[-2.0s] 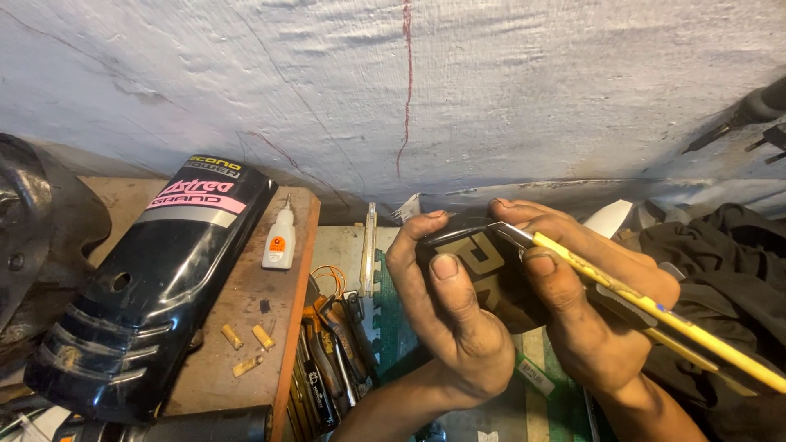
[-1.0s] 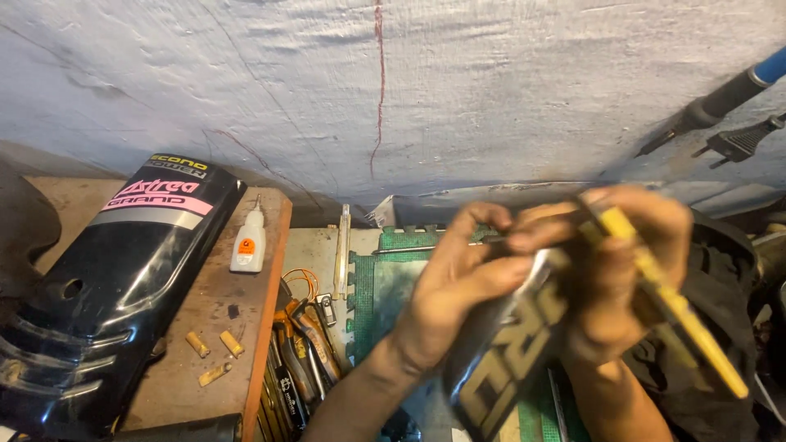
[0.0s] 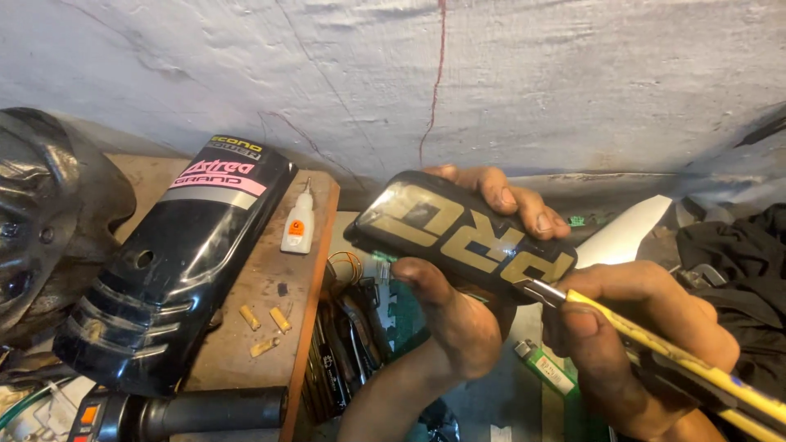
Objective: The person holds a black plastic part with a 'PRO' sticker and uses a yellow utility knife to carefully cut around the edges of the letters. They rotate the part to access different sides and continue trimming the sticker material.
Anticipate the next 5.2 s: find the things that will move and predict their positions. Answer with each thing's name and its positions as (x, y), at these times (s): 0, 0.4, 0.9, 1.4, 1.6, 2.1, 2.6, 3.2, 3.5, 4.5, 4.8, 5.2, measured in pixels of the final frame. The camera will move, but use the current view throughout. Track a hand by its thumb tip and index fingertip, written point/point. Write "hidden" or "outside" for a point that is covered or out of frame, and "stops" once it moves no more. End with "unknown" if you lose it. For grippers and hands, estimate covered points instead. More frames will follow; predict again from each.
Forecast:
black plastic part with PRO sticker: (461, 238) (473, 239) (477, 237) (476, 235) (477, 232) (478, 228) (481, 222) (478, 218) (473, 215) (458, 217) (459, 217) (458, 208)
yellow utility knife: (669, 356) (674, 357) (682, 354) (684, 358) (685, 359) (686, 356) (693, 347) (732, 355) (730, 353) (725, 356) (726, 351) (771, 337)
left hand: (399, 274)/(459, 167) (426, 269)/(481, 176) (450, 273)/(485, 173) (442, 266)/(488, 179) (441, 256)/(498, 177) (442, 240)/(500, 177) (436, 216)/(502, 168) (441, 211)/(503, 165) (440, 210)/(499, 163) (418, 213)/(480, 165) (423, 202)/(481, 170) (400, 192)/(478, 164)
right hand: (583, 307)/(576, 297) (580, 306)/(578, 290) (564, 295)/(569, 279) (564, 297)/(562, 280) (568, 298)/(566, 281) (560, 294)/(566, 276) (557, 294)/(565, 277) (562, 295)/(568, 281) (568, 300)/(570, 283) (556, 312)/(556, 291) (561, 309)/(562, 289) (584, 319)/(572, 295)

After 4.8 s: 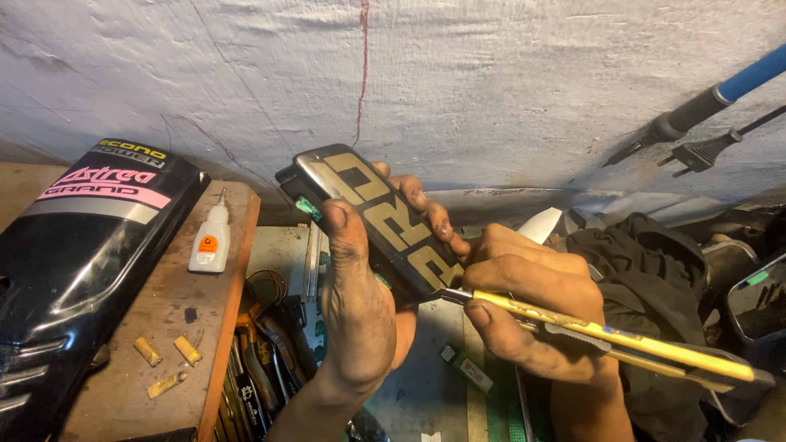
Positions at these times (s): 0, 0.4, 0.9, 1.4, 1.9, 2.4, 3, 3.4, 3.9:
black plastic part with PRO sticker: (371, 223) (369, 214) (378, 216) (346, 222) (349, 227) stops
yellow utility knife: (602, 335) (633, 320) (565, 341) (438, 378) (435, 377) (437, 379) (439, 372) (444, 384) (441, 369)
left hand: (331, 208)/(392, 174) (304, 198)/(389, 169) (334, 181)/(357, 142) (305, 194)/(338, 131) (299, 199)/(331, 135) (302, 201)/(337, 136) (295, 202)/(324, 140) (292, 206)/(338, 147) (294, 207)/(329, 140)
right hand: (470, 310)/(471, 289) (490, 317)/(481, 295) (519, 273)/(558, 244) (407, 369)/(431, 353) (410, 369)/(427, 350) (409, 375)/(431, 359) (434, 354)/(440, 354) (416, 366)/(442, 361) (418, 358)/(441, 343)

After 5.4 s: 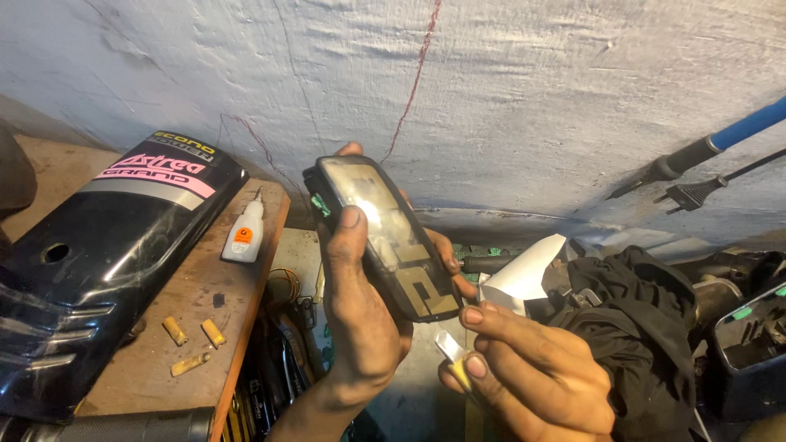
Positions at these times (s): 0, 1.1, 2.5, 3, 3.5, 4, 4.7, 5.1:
black plastic part with PRO sticker: (384, 238) (390, 239) (421, 249) (425, 246) (426, 245) (439, 240) (330, 217) (351, 220)
yellow utility knife: (469, 384) (471, 374) (577, 328) (576, 328) (581, 326) (598, 325) (530, 302) (536, 309)
left hand: (345, 213)/(362, 153) (354, 215)/(382, 158) (396, 222)/(423, 204) (396, 221)/(426, 204) (429, 224)/(433, 211) (467, 243)/(456, 220) (337, 223)/(298, 151) (359, 225)/(327, 154)
right hand: (440, 363)/(469, 357) (457, 368)/(480, 349) (504, 305)/(485, 303) (502, 306)/(485, 303) (507, 301)/(491, 298) (529, 297)/(506, 295) (468, 256)/(453, 247) (459, 264)/(446, 260)

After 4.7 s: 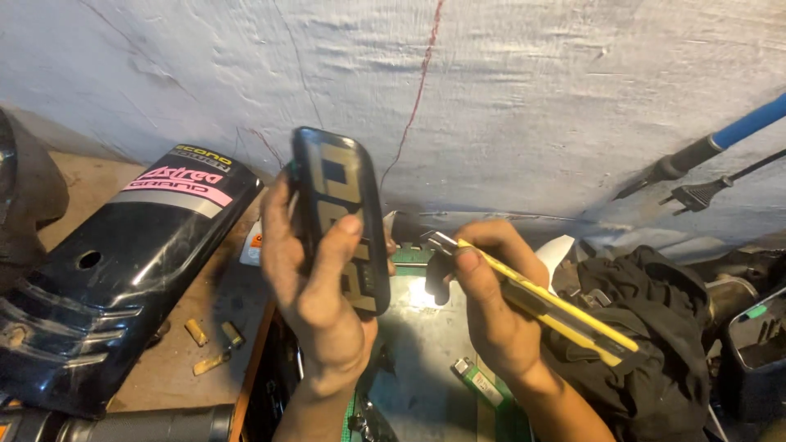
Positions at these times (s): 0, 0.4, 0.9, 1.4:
black plastic part with PRO sticker: (343, 219) (362, 221) (382, 227) (460, 255)
yellow utility knife: (534, 298) (540, 305) (557, 301) (643, 300)
left hand: (349, 224)/(312, 157) (370, 225)/(339, 159) (390, 228)/(360, 168) (474, 249)/(451, 192)
right hand: (473, 255)/(460, 247) (465, 263)/(453, 259) (488, 257)/(474, 255) (585, 244)/(559, 244)

